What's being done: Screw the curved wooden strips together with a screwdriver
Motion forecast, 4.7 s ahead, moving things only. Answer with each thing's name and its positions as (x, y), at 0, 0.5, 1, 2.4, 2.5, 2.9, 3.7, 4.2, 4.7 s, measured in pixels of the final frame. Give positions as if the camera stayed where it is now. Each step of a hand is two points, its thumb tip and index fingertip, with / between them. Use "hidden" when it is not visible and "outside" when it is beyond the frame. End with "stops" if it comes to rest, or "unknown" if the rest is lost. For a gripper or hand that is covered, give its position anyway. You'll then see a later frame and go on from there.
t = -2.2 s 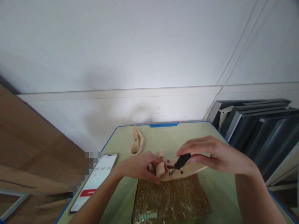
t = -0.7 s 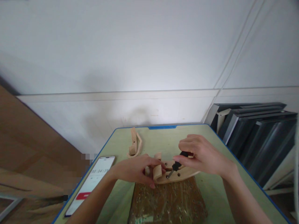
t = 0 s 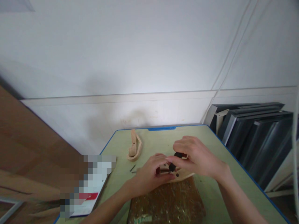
left hand: (176, 176)/(176, 169) (174, 173)/(173, 168) (160, 189)/(160, 155) (158, 186)/(162, 172) stops
right hand: (170, 160)/(183, 160) (177, 163)/(163, 161) (177, 162)/(163, 160) (170, 158)/(185, 158) (170, 157)/(186, 158) (174, 163)/(169, 160) (177, 165)/(170, 160) (174, 160)/(175, 159) (172, 158)/(181, 159)

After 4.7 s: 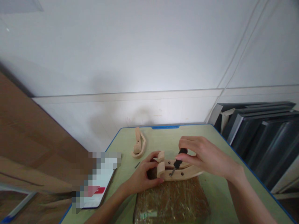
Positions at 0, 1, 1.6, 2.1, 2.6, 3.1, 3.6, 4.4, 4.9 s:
right hand: (178, 156)/(187, 157) (187, 164)/(173, 161) (184, 166)/(180, 162) (181, 162)/(188, 163) (181, 159)/(191, 161) (179, 158)/(188, 159) (185, 164)/(173, 165) (184, 165)/(172, 165) (183, 168)/(177, 166)

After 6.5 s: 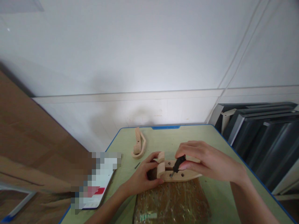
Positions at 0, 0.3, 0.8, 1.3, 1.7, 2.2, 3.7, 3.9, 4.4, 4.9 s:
right hand: (181, 168)/(177, 164) (181, 167)/(177, 164) (181, 167)/(177, 164) (181, 167)/(178, 164) (179, 157)/(186, 159) (176, 154)/(189, 157) (183, 152)/(192, 155) (181, 154)/(192, 156) (178, 161)/(181, 161) (185, 164)/(172, 162)

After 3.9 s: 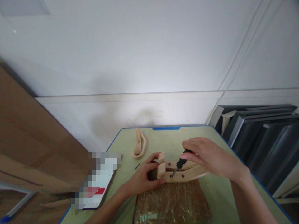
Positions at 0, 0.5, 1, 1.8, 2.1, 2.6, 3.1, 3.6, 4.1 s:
right hand: (182, 155)/(192, 157) (179, 162)/(181, 161) (186, 164)/(173, 163) (180, 155)/(189, 156) (179, 156)/(193, 160) (185, 161)/(178, 160) (188, 160)/(179, 157) (185, 158)/(188, 158) (179, 154)/(191, 157)

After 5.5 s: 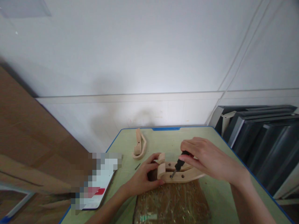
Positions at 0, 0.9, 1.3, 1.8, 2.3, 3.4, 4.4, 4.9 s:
right hand: (181, 157)/(188, 158) (179, 165)/(178, 164) (190, 163)/(173, 159) (184, 163)/(178, 160) (184, 153)/(190, 156) (190, 165)/(174, 163) (184, 160)/(186, 159) (180, 154)/(190, 158)

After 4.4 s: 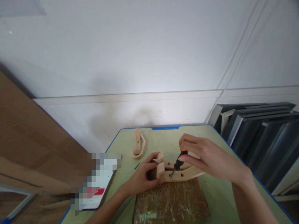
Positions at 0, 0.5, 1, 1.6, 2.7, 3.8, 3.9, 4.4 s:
right hand: (182, 159)/(185, 158) (178, 154)/(188, 157) (173, 158)/(180, 160) (186, 162)/(171, 162) (176, 155)/(178, 155) (184, 158)/(170, 156) (184, 159)/(171, 158) (184, 162)/(180, 160)

